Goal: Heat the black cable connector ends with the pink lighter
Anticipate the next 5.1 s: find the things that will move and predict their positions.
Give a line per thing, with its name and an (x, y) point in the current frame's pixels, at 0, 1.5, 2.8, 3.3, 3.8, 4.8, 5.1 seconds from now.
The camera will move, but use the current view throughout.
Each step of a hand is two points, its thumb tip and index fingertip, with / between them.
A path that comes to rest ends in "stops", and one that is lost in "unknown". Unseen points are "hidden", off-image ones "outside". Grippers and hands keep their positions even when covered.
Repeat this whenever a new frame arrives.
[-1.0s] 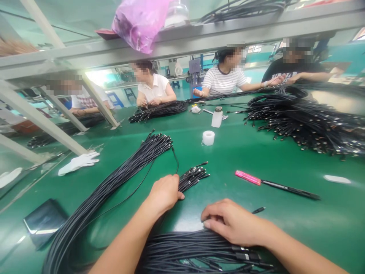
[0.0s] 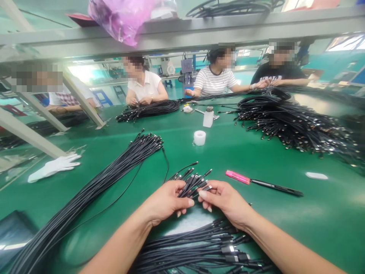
small bundle of black cables: (190, 187) (182, 181) (182, 179) (183, 180) (184, 181) (183, 180) (182, 178)
pink lighter: (238, 177) (230, 178) (213, 196) (213, 193) (214, 192) (217, 175) (215, 189)
left hand: (199, 205)/(193, 200) (192, 199)/(183, 195) (194, 192)/(183, 193) (194, 195)/(183, 194) (194, 197)/(184, 196) (192, 194)/(186, 193) (190, 191)/(184, 191)
right hand: (199, 194)/(199, 196) (227, 181)/(225, 178) (205, 178)/(201, 192) (205, 182)/(203, 190) (207, 179)/(203, 187) (207, 172)/(210, 178) (211, 169)/(205, 183)

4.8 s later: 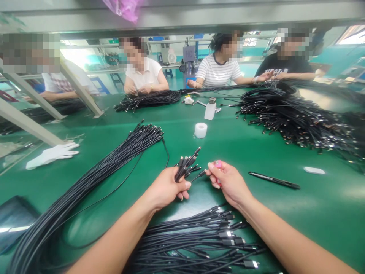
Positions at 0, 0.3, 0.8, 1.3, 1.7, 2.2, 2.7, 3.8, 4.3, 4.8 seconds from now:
pink lighter: (217, 166) (215, 179) (212, 184) (219, 177) (214, 172) (225, 163) (217, 172) (209, 187) (213, 184) (216, 178)
right hand: (208, 163)/(210, 169) (212, 160)/(204, 174) (207, 172)/(203, 180) (214, 161)/(209, 171) (200, 175)/(202, 169) (213, 161)/(214, 164) (205, 174)/(206, 180) (197, 190)/(195, 196) (196, 193)/(194, 184) (200, 181)/(203, 183)

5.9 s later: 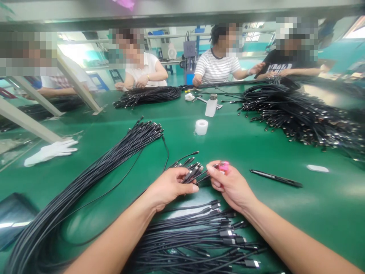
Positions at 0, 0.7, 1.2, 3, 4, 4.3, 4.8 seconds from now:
small bundle of black cables: (189, 174) (189, 172) (189, 173) (172, 176) (178, 172) (170, 170) (170, 175)
pink lighter: (224, 167) (223, 170) (223, 171) (232, 156) stops
left hand: (203, 190)/(195, 185) (200, 182)/(194, 178) (199, 185)/(193, 182) (194, 212)/(203, 217) (167, 183)/(168, 178) (163, 182)/(165, 177) (181, 179)/(173, 174)
right hand: (209, 168)/(209, 170) (208, 172)/(209, 165) (206, 176)/(207, 172) (222, 156)/(222, 151) (192, 219)/(186, 206) (197, 244)/(187, 210) (199, 189)/(193, 198)

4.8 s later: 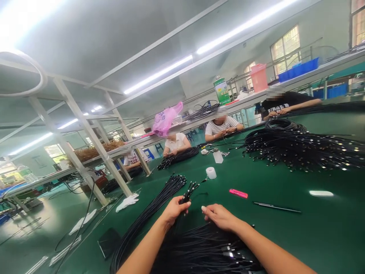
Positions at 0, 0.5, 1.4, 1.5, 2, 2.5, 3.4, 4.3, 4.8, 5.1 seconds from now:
small bundle of black cables: (185, 198) (177, 197) (183, 195) (186, 195) (189, 194) (189, 195) (186, 194) (190, 199) stops
left hand: (193, 203)/(191, 203) (185, 200)/(186, 201) (191, 203)/(191, 203) (192, 202)/(192, 204) (195, 203)/(192, 205) (195, 203)/(194, 205) (193, 200)/(191, 204) (197, 207)/(196, 210) (196, 206)/(195, 207) (198, 209)/(198, 210)
right hand: (201, 207)/(205, 221) (202, 196)/(203, 209) (212, 188)/(213, 185) (213, 188)/(214, 185) (214, 187)/(215, 184) (214, 188)/(218, 189) (213, 201)/(214, 200) (206, 201)/(210, 204) (207, 203)/(211, 207) (204, 209)/(203, 203)

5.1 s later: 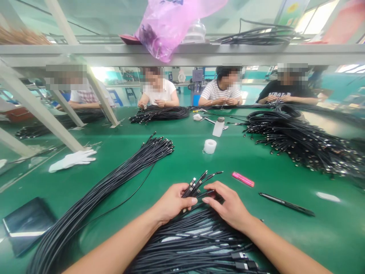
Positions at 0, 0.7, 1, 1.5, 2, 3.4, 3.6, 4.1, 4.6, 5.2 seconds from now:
small bundle of black cables: (191, 190) (187, 184) (191, 187) (192, 189) (187, 184) (190, 189) stops
left hand: (201, 202)/(196, 199) (198, 195)/(192, 193) (200, 202)/(194, 195) (201, 202)/(197, 198) (194, 195)/(189, 192) (201, 201)/(197, 193) (200, 197)/(197, 192) stops
right hand: (206, 199)/(205, 190) (210, 195)/(206, 194) (209, 198)/(208, 192) (207, 196)/(211, 198) (205, 207)/(202, 209) (196, 196)/(196, 196) (198, 189)/(199, 197) (208, 177)/(206, 181) (206, 177)/(205, 184) (205, 179)/(204, 186)

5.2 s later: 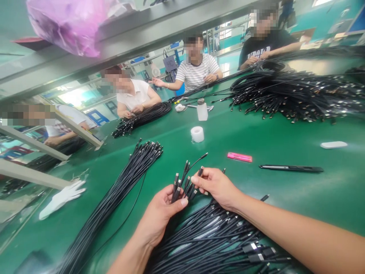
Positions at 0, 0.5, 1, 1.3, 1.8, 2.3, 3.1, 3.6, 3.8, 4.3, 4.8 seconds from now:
small bundle of black cables: (180, 191) (179, 193) (160, 187) (157, 182) (155, 183) (173, 189) (163, 183) (165, 183) stops
pink lighter: (240, 158) (240, 158) (240, 158) (240, 158) (240, 158) (240, 158) (232, 158) (192, 174) (189, 185) (198, 188) (201, 185)
left hand: (190, 200)/(186, 194) (193, 202)/(190, 189) (172, 183)/(167, 187) (168, 178)/(169, 179) (170, 180)/(165, 178) (188, 194)/(181, 193) (177, 182)/(173, 185) (176, 181)/(178, 181) (177, 181)/(177, 186) (178, 181)/(175, 189) (180, 181)/(178, 187)
right hand: (191, 179)/(194, 185) (185, 191)/(186, 190) (188, 219)/(186, 213) (186, 223)/(178, 209) (188, 232)/(193, 234) (189, 189)/(191, 181) (231, 159)/(235, 159) (196, 176)/(194, 181) (188, 183)/(190, 188) (191, 172)/(189, 186) (195, 172)/(193, 185)

